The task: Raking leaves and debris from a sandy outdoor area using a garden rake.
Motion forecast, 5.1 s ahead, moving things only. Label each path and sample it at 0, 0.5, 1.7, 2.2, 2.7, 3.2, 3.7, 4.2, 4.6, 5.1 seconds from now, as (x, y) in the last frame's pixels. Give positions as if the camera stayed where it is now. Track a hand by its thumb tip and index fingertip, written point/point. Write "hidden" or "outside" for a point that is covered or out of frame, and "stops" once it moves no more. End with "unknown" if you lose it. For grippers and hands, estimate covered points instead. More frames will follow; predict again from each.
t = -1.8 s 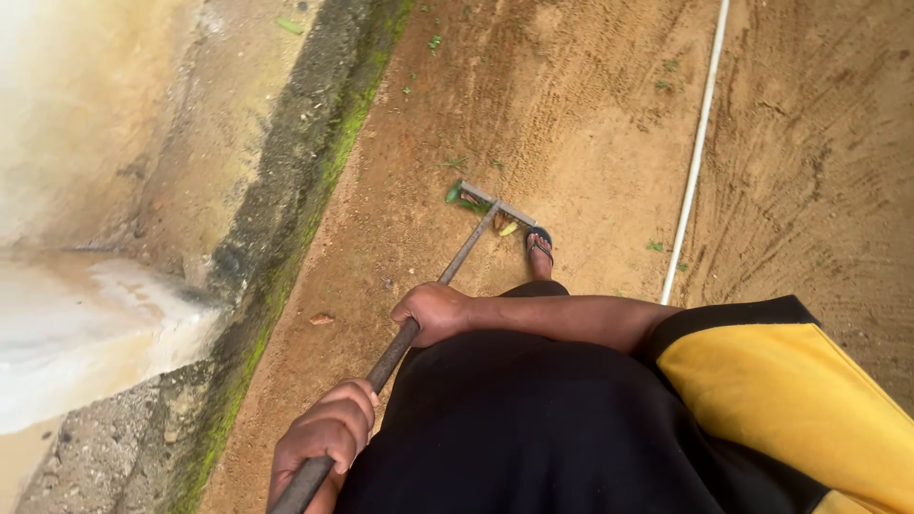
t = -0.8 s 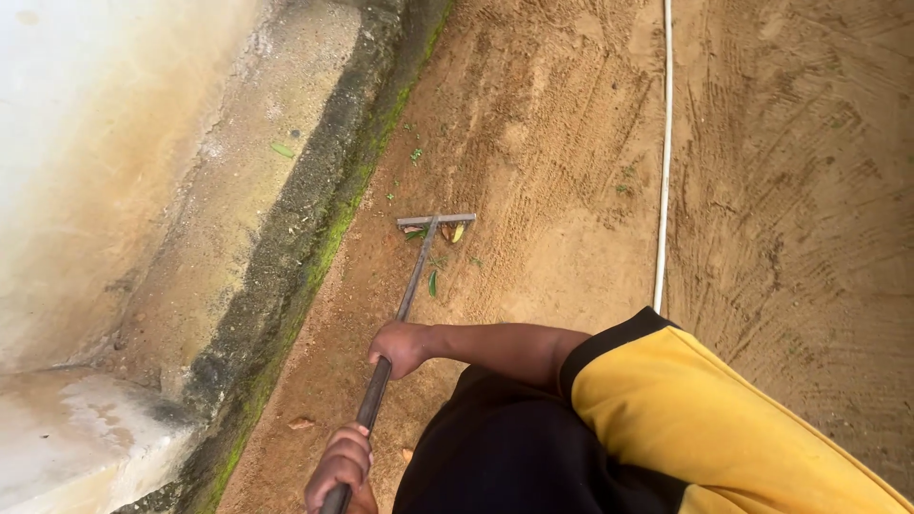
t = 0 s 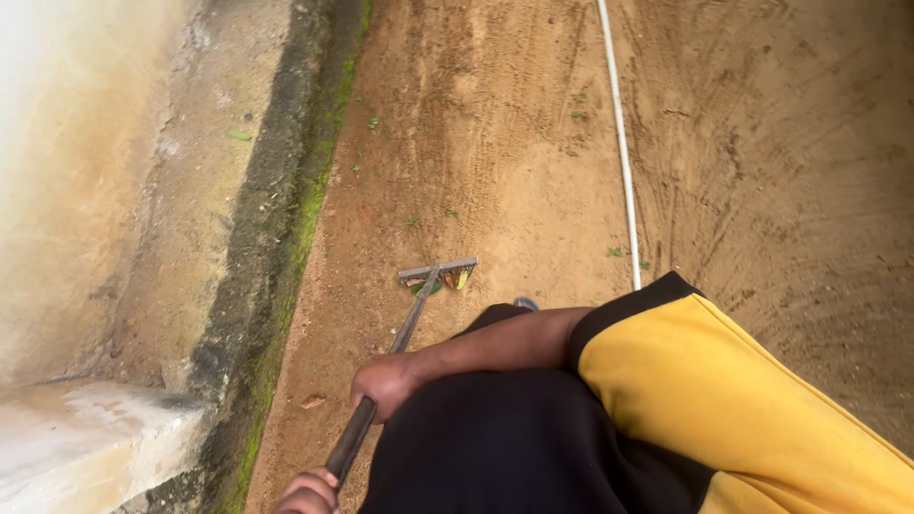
long-handled garden rake: (388, 363) (450, 266) (477, 315) (495, 359) (547, 207) (557, 136) (548, 183) (513, 327) (486, 359) (473, 254)
clump of green and yellow leaves: (440, 283) (503, 176) (543, 236) (564, 284) (617, 119) (617, 58) (621, 113) (592, 260) (554, 288) (521, 161)
left hand: (340, 501)/outside (420, 426)/(418, 407) (426, 467)/(413, 472) outside (509, 311)/(517, 321) (540, 185)/(538, 206) (506, 258)/(512, 265) (449, 483)/(445, 466) (433, 508)/outside (452, 360)/(455, 383)
right hand: (380, 414)/(386, 415) (427, 296)/(436, 293) (443, 351)/(456, 349) (463, 393)/(471, 388) (507, 232)/(525, 239) (525, 183)/(532, 179) (478, 231)/(514, 229) (474, 346)/(489, 342) (461, 375)/(469, 373) (456, 278)/(465, 282)

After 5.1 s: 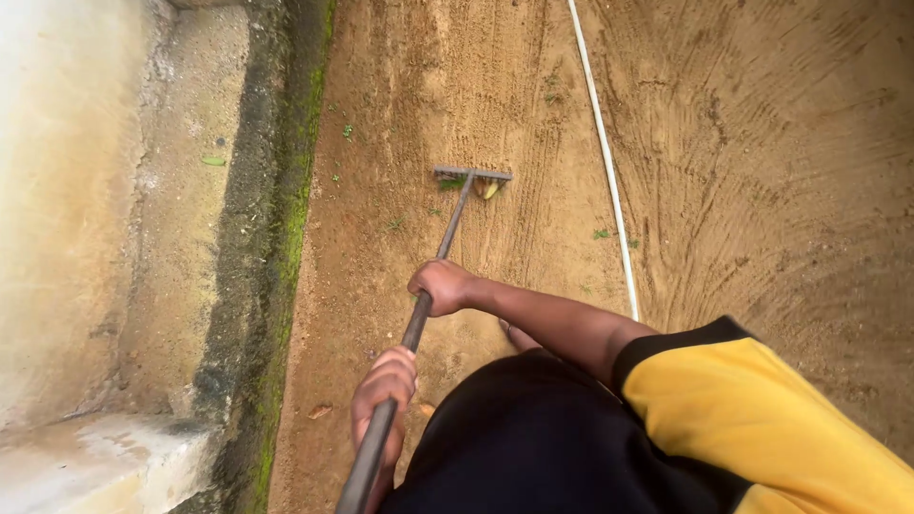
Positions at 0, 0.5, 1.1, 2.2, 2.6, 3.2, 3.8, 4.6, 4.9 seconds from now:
long-handled garden rake: (433, 278) (441, 314) (408, 468) (332, 398) (349, 475) outside (298, 452) outside outside
clump of green and yellow leaves: (470, 186) (472, 213) (450, 351) (325, 300) (349, 360) (365, 453) (274, 352) (285, 414) (311, 453)
long green leaf: (424, 289) (424, 289) (424, 289) (424, 289) (424, 289) (378, 440) (362, 454) (362, 454) (337, 449)
left hand: (402, 391)/(408, 411) (419, 432)/(430, 444) outside outside outside outside outside outside outside
right hand: (428, 298)/(436, 302) (435, 343)/(442, 335) (397, 489)/(412, 487) (361, 414)/(362, 407) (374, 487)/(375, 485) outside (334, 453)/(333, 451) outside outside

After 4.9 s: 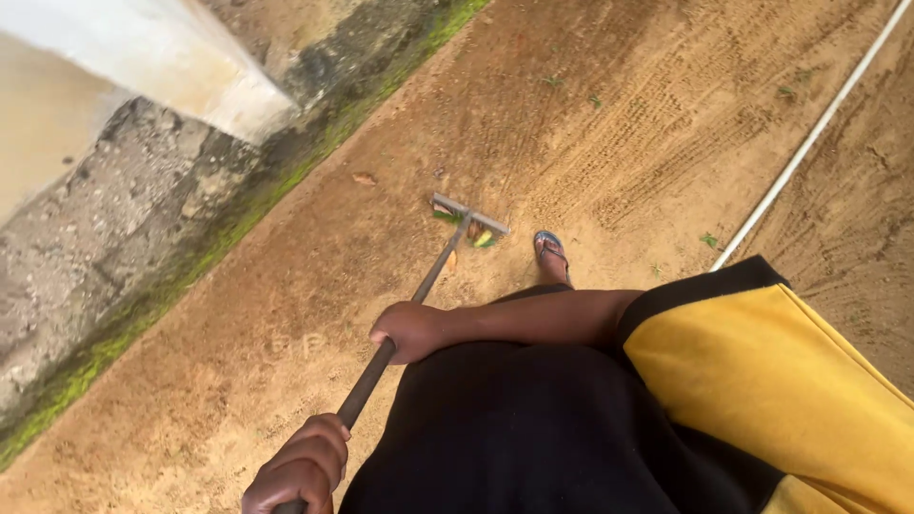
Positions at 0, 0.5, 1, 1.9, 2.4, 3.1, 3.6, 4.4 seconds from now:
long-handled garden rake: (406, 320) (387, 273) (387, 235) (214, 320) (182, 296) (203, 282) (219, 302) (266, 239)
clump of green and yellow leaves: (466, 226) (433, 161) (409, 119) (265, 219) (202, 183) (208, 175) (260, 217) (326, 163)
long green leaf: (484, 241) (256, 244) (256, 244) (256, 244) (256, 244) (256, 244) (256, 244) hidden
left hand: (304, 472)/(340, 487) (323, 438)/(330, 474) (355, 338)/(370, 361) (26, 496)/outside outside/(49, 498) (60, 430)/(117, 439) (20, 456)/(64, 474) (41, 382)/(135, 352)
right hand: (393, 359)/(399, 351) (388, 303)/(393, 299) (392, 273)/(394, 268) (248, 351)/(252, 345) (234, 324)/(241, 324) (262, 314)/(267, 306) (266, 339)/(271, 333) (289, 268)/(294, 267)

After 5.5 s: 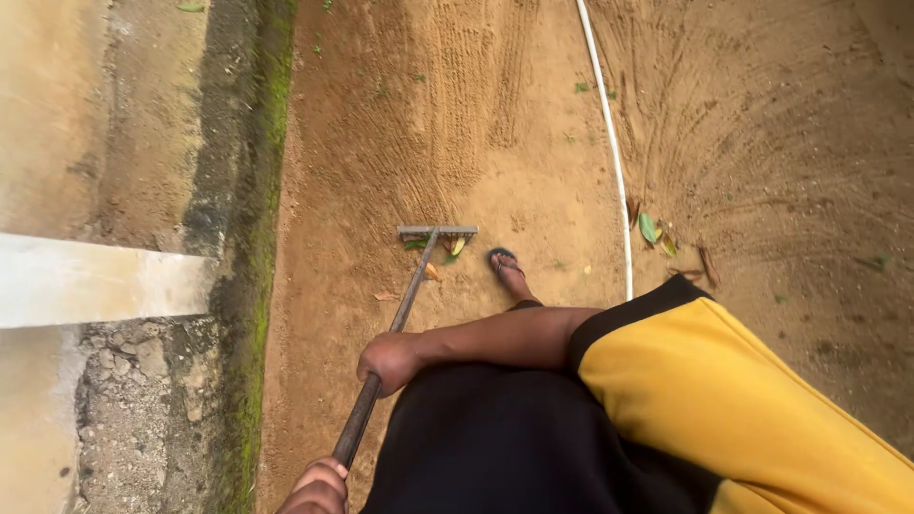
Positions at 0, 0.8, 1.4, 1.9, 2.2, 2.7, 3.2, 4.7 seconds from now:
long-handled garden rake: (388, 347) (421, 185) (434, 196) (430, 252) (441, 270) (484, 141) outside (532, 141)
clump of green and yellow leaves: (436, 244) (467, 85) (486, 90) (511, 158) (524, 188) (552, 55) outside (617, 89)
orange leaf: (431, 271) hidden hidden (455, 223) stops
left hand: (343, 472)/(340, 497) (382, 300)/(390, 317) (375, 307)/(404, 301) (355, 381)/(357, 394) (374, 389)/(359, 403) (459, 218)/(434, 236) outside/(547, 13) (484, 146)/(464, 189)
right hand: (385, 395)/(387, 386) (415, 234)/(416, 231) (421, 245)/(426, 238) (409, 297)/(413, 295) (416, 314)/(423, 309) (453, 195)/(457, 194) (517, 49)/(534, 49) (483, 193)/(492, 190)

